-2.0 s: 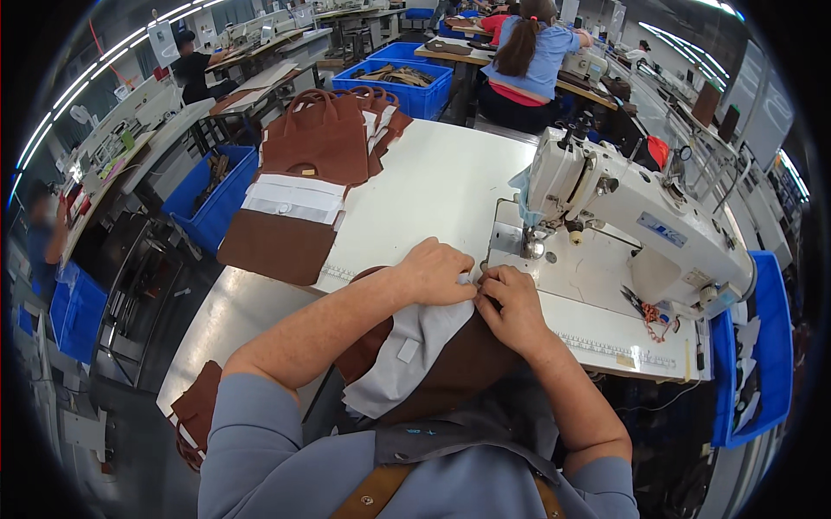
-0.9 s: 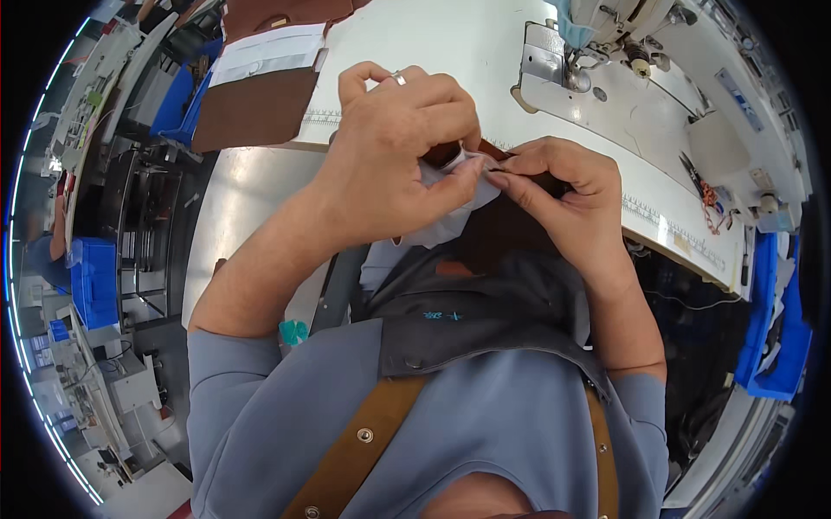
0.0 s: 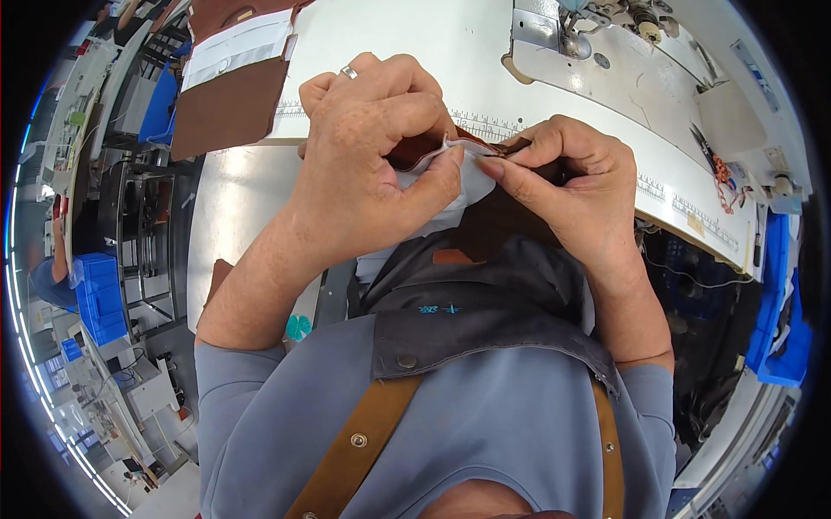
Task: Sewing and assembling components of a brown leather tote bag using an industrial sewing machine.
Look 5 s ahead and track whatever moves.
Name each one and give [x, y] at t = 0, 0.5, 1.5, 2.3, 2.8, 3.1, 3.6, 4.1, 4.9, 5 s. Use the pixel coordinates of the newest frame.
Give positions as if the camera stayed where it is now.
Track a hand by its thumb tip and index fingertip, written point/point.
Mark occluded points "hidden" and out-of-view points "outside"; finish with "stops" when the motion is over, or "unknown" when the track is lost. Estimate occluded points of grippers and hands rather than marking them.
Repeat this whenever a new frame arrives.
brown leather tote bag piece with white lining: [465, 197] [466, 197] [426, 190] [415, 87] [432, 91] [436, 87] [430, 90] [436, 81] [472, 50] [472, 50]
left hand: [437, 160]/[434, 150] [437, 158]/[438, 146] [392, 137]/[393, 123] [501, 40]/[504, 33] [520, 87]/[521, 77] [499, 99]/[510, 77] [509, 71]/[511, 63] [519, 74]/[531, 64] [550, 40]/[550, 32] [550, 39]/[549, 32]
right hand: [489, 168]/[508, 171] [493, 155]/[509, 143] [451, 152]/[453, 136] [519, 104]/[510, 81] [544, 128]/[535, 106] [545, 130]/[536, 103] [546, 131]/[535, 101] [552, 124]/[541, 97] [581, 85]/[567, 65] [581, 84]/[567, 65]

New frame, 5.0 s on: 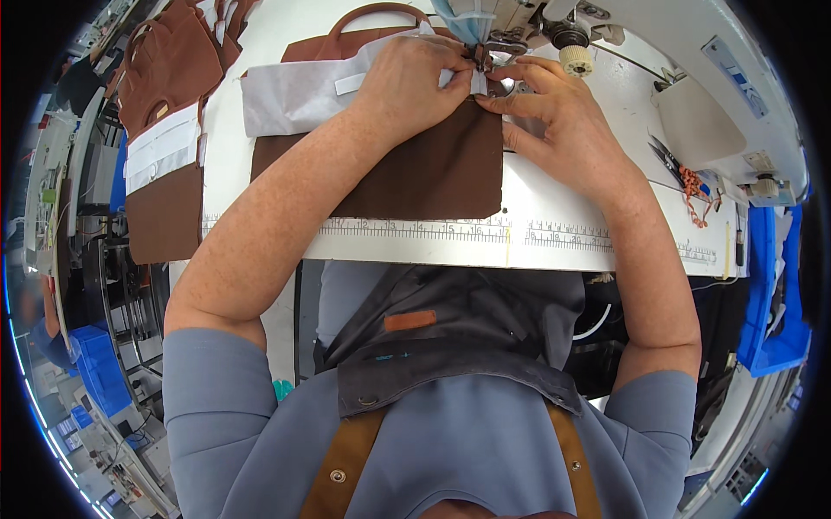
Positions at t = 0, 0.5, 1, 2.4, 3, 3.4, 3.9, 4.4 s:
brown leather tote bag piece with white lining: [377, 113] [375, 112] [382, 108] [381, 70] [385, 49] [429, 19] outside outside
left hand: [465, 75]/[464, 64] [466, 71]/[462, 61] [454, 107]/[455, 80] [454, 104]/[471, 74] [439, 90]/[469, 63] [462, 87]/[456, 53] [453, 66]/[450, 27] [462, 33]/[453, 39]
right hand: [506, 124]/[488, 103] [506, 122]/[486, 100] [514, 119]/[493, 98] [512, 100]/[498, 83] [514, 102]/[501, 88] [509, 108]/[496, 94] [512, 102]/[502, 83] [512, 107]/[501, 88]

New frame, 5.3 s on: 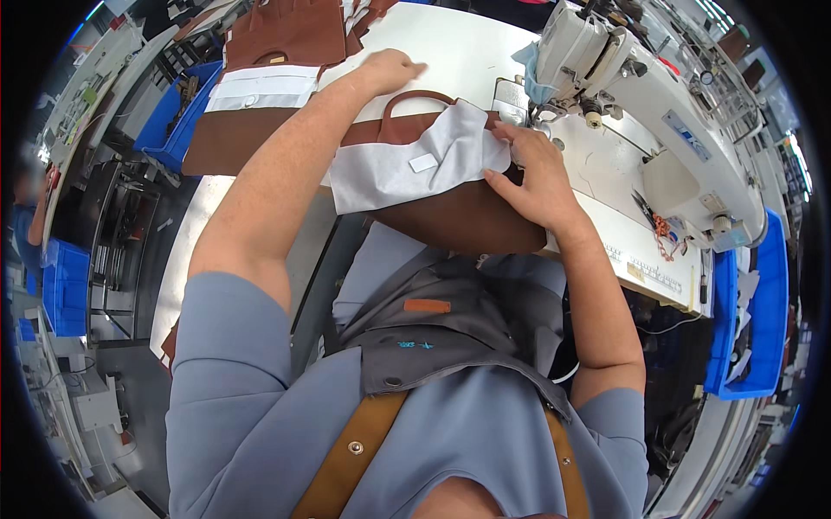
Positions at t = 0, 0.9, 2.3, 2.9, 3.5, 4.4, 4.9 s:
brown leather tote bag piece with white lining: [428, 171] [301, 194] [156, 318] [170, 295] [201, 344] [190, 312] [190, 312]
brown leather tote bag piece with white lining: [262, 88] [262, 88] [262, 88] [262, 88] [262, 88] [271, 102] [288, 108]
left hand: [428, 75]/[409, 73] [297, 142]/[295, 129] [160, 237]/[160, 227] [164, 254]/[161, 252] [179, 317]/[175, 307] [305, 61]/[288, 65] [216, 52]/[263, 40]
right hand: [492, 176]/[503, 129] [535, 148]/[528, 131] [524, 186]/[504, 178] [527, 189]/[507, 177] [525, 190]/[506, 178] [502, 198]/[483, 183] [507, 174]/[500, 146]

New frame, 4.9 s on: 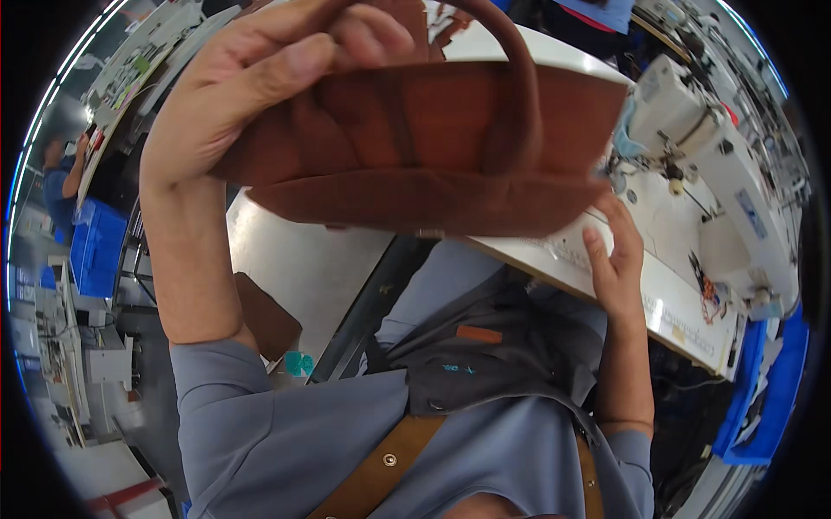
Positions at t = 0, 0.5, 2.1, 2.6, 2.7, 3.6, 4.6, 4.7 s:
brown leather tote bag piece with white lining: [428, 149] [513, 217] [542, 267] [554, 279] [553, 280] [569, 275] [547, 267] [544, 271]
left hand: [326, 46]/[376, 41] [609, 272]/[610, 275] [594, 208]/[596, 191] [599, 243]/[605, 227] [598, 244]/[601, 226] [600, 247]/[589, 239] [594, 210]/[598, 183] [596, 201]/[599, 180]
right hand: [588, 226]/[586, 195] [647, 201]/[622, 185] [612, 225]/[614, 218] [615, 257]/[627, 235] [615, 259]/[628, 239] [623, 261]/[630, 259] [613, 229]/[623, 216] [617, 218]/[620, 208]

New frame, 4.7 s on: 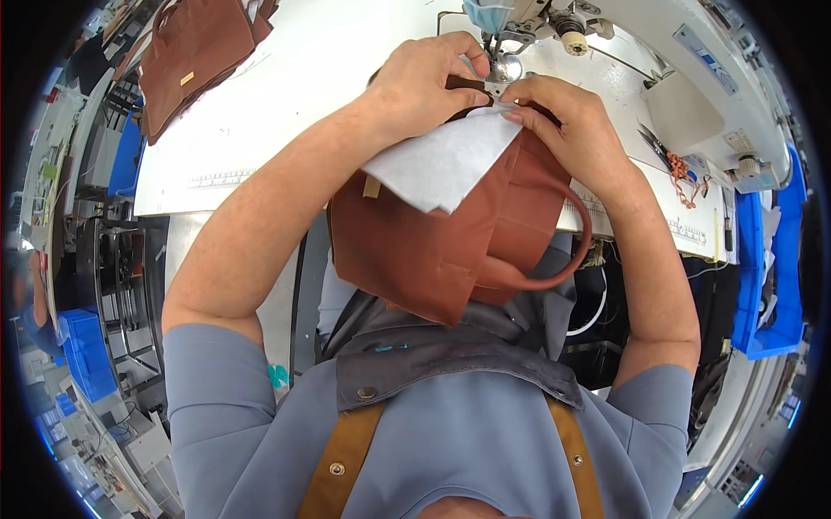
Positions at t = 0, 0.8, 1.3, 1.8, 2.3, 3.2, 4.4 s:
brown leather tote bag piece with white lining: [448, 205] [454, 184] [453, 185] [448, 173] [405, 124] [398, 80] [401, 70]
left hand: [479, 101]/[474, 75] [479, 63]/[469, 55] [478, 61]/[468, 52] [473, 52]/[466, 43] [496, 115]/[474, 67] [457, 98]/[482, 81] [472, 88]/[478, 84]
right hand: [512, 112]/[511, 98] [520, 91]/[513, 81] [523, 89]/[513, 79] [522, 81]/[509, 70] [515, 92]/[511, 77] [503, 117]/[504, 91] [508, 99]/[506, 89]

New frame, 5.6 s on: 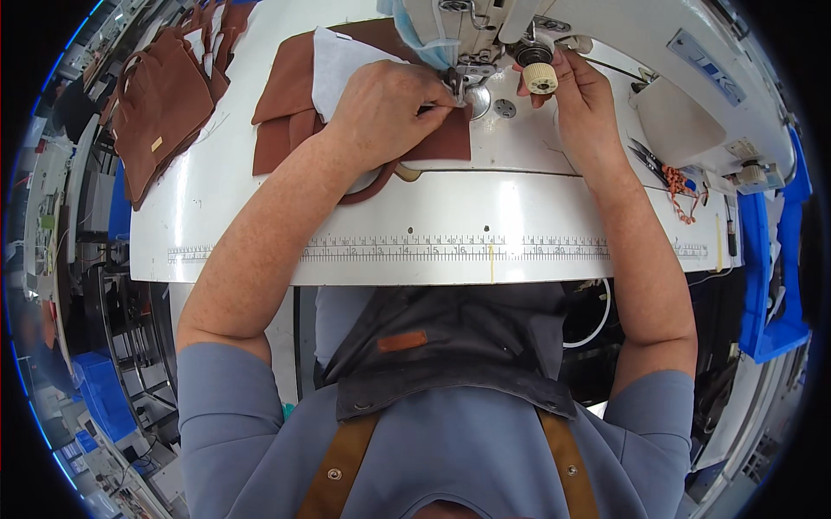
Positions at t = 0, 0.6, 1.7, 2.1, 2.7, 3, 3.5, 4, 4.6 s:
brown leather tote bag piece with white lining: [357, 104] [337, 120] [332, 242] [352, 220] [346, 262] [344, 272] [329, 264] [320, 270] [307, 332]
left hand: [437, 107]/[442, 100] [437, 114]/[435, 101] [347, 212]/[330, 164] [388, 206]/[371, 112] [375, 188]/[330, 172] [361, 180]/[305, 158] [375, 195]/[312, 155] [355, 169]/[349, 161] [330, 286]/[249, 272]

